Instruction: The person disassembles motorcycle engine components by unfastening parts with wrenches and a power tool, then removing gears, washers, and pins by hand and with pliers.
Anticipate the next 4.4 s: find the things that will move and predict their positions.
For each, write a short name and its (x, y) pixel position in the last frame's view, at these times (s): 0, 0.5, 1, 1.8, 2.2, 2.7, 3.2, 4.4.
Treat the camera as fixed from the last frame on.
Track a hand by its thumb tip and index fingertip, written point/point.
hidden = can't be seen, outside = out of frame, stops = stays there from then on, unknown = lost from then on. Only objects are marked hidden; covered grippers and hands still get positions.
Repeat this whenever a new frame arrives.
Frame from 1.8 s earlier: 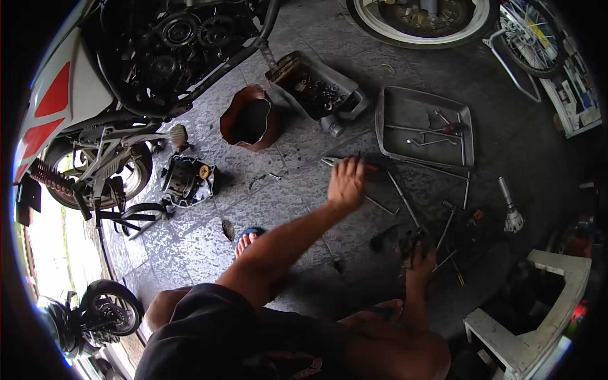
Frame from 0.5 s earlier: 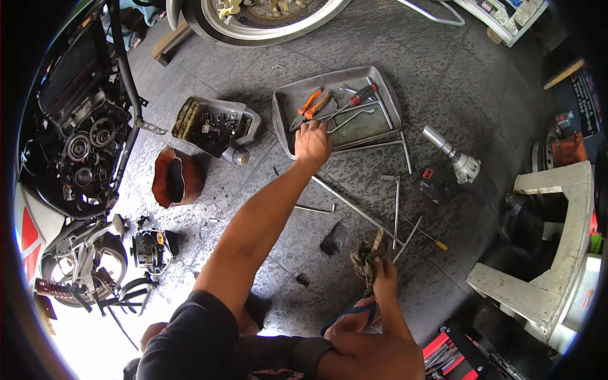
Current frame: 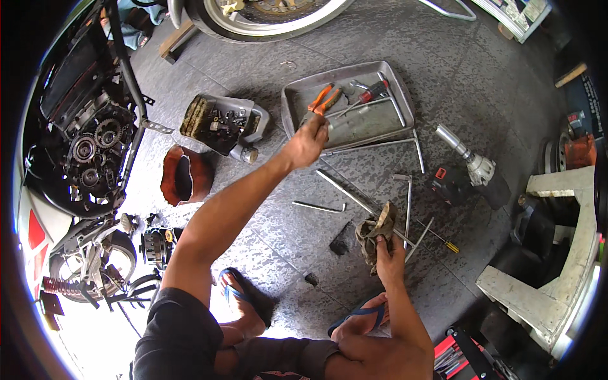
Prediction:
offset ring wrench: (340, 112) (276, 178) (202, 192) (101, 115) (102, 106) (69, 141) (67, 137) (98, 104)
dirty rag: (377, 236) (355, 193) (343, 190) stops
left hand: (327, 128)/(327, 126) (244, 194)/(254, 192) (157, 210)/(170, 209) (68, 167)/(64, 155) (77, 139)/(80, 123) (77, 136)/(83, 131) (78, 131)/(84, 128) (79, 126)/(86, 126)
right hand: (380, 236)/(378, 232) (353, 207)/(368, 194) (209, 183)/(210, 155) (81, 113)/(81, 133) (84, 108)/(84, 127) (58, 180)/(55, 156) (50, 167)/(59, 144) (78, 146)/(88, 112)

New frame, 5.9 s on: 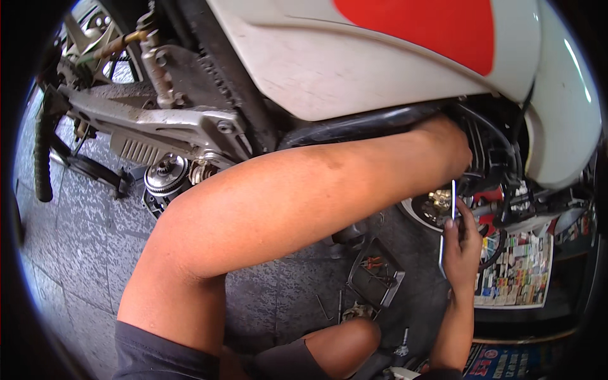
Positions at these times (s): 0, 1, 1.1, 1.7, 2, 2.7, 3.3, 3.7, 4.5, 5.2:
offset ring wrench: (453, 209) (480, 208) (479, 206) hidden hidden (475, 227) (490, 191) (489, 180) (443, 214) (419, 209)
left hand: (446, 165)/(442, 162) (432, 152)/(433, 148) (432, 152)/(431, 146) (450, 165)/(449, 161) (455, 173)/(453, 168) (449, 168)/(445, 163) (440, 151)/(438, 147) (440, 147)/(443, 143) (438, 139)/(447, 138) (429, 142)/(437, 143)
right hand: (448, 225)/(448, 212) (465, 206)/(473, 191) (466, 200)/(473, 190) (476, 236)/(463, 258) (447, 246)/(445, 257) (468, 227)/(493, 198) (482, 185)/(485, 180) (484, 175)/(485, 166) (451, 240)/(431, 237) (425, 220)/(406, 227)

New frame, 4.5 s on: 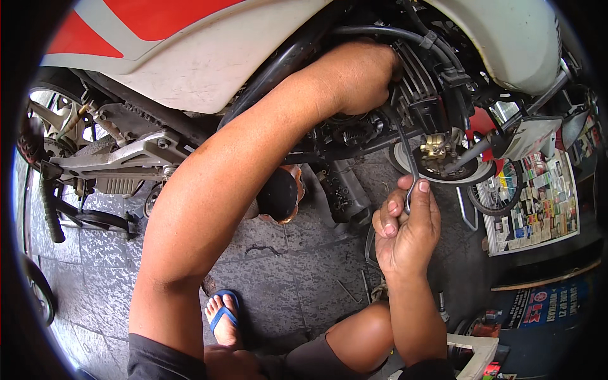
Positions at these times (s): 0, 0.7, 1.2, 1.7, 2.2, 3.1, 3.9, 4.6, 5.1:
offset ring wrench: (409, 155) (384, 158) (383, 155) (388, 150) (390, 154) (395, 142) (374, 159) (396, 133) (374, 132)
left hand: (375, 80)/(391, 77) (369, 87)/(385, 87) (370, 88)/(382, 89) (366, 86)/(373, 90) (377, 90)/(377, 87) (368, 87)/(372, 86) (367, 85)/(379, 88) (363, 91)/(367, 91) (362, 91)/(371, 92)
right hand: (429, 181)/(403, 184) (397, 169)/(375, 182) (393, 162)/(382, 185) (394, 168)/(376, 160) (354, 231)/(370, 228) (342, 234)/(357, 227) (382, 143)/(368, 147) (404, 138)/(405, 165) (382, 136)/(364, 142)

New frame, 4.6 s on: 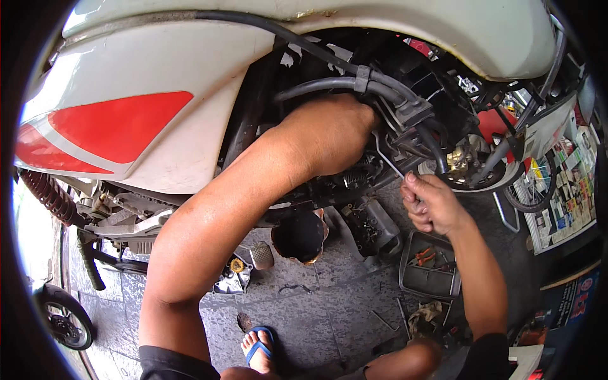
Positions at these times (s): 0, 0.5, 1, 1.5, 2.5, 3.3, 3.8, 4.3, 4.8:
offset ring wrench: (394, 168) (362, 177) (351, 194) (392, 172) (405, 190) (411, 187) (410, 177) (413, 195) (418, 180)
left hand: (347, 134)/(355, 131) (346, 134)/(360, 130) (353, 133)/(367, 127) (362, 134)/(368, 124) (371, 130)/(356, 122) (390, 177)/(388, 159) (386, 179)/(389, 153) (381, 183)/(390, 150) (369, 178)/(378, 140)
right hand: (404, 171)/(409, 200) (372, 180)/(352, 192) (368, 187)/(346, 199) (404, 183)/(399, 201) (410, 190)/(399, 202) (418, 186)/(406, 194) (423, 190)/(423, 188) (445, 211)/(443, 202) (455, 189)/(453, 180)

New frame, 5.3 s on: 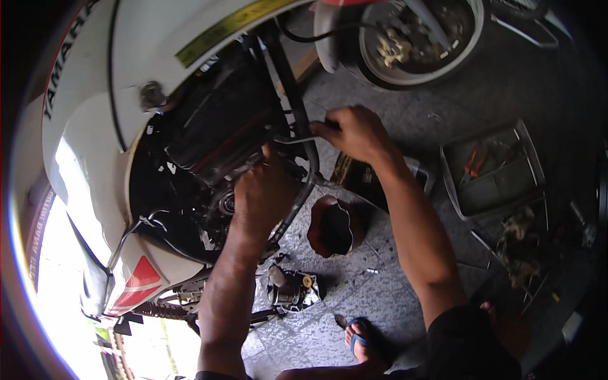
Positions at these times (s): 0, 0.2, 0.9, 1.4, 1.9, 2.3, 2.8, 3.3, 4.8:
offset ring wrench: (306, 139) (302, 135) (294, 176) (286, 185) (279, 185) (315, 143) (315, 144) (311, 198) hidden
left hand: (284, 176)/(269, 149) (274, 171)/(268, 144) (267, 166)/(266, 130) (267, 170)/(263, 137) (266, 178)/(259, 155) (267, 171)/(262, 142) (272, 167)/(265, 136) (275, 167)/(269, 152) (288, 156)/(280, 137)
right hand: (324, 122)/(339, 129) (315, 123)/(332, 129) (290, 187)/(292, 199) (278, 193)/(279, 208) (289, 207)/(290, 208) (316, 147)/(335, 164) (327, 137)/(339, 146) (301, 184)/(297, 200) (318, 154)/(319, 156)

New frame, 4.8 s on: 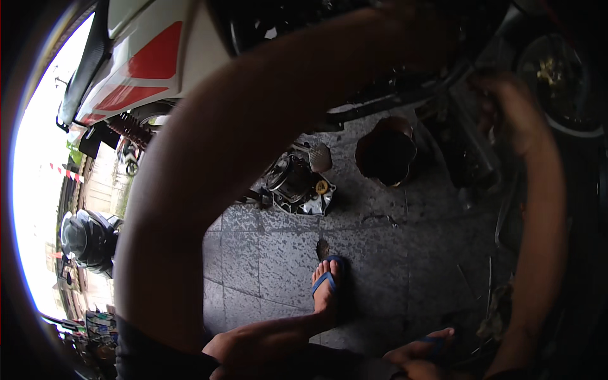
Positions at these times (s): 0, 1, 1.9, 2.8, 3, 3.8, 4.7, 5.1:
offset ring wrench: hidden (465, 63) (427, 261) (449, 266) (448, 269) stops
dirty rag: (496, 313) (496, 313) (496, 313) (496, 313) (496, 313) (533, 300) (527, 307) (527, 307)
left hand: (441, 50)/(442, 30) (402, 177)/(419, 135) (382, 10)/(368, 2) (367, 13)/(349, 6) (360, 3)/outside outside (378, 1)/outside (377, 1)/outside
right hand: (479, 74)/(471, 78) (483, 85)/(481, 89) (437, 269)/(438, 273) (449, 282)/(455, 276) (452, 284)/(458, 278) (513, 306)/(519, 305) (485, 330)/(490, 326) (483, 329)/(487, 326)

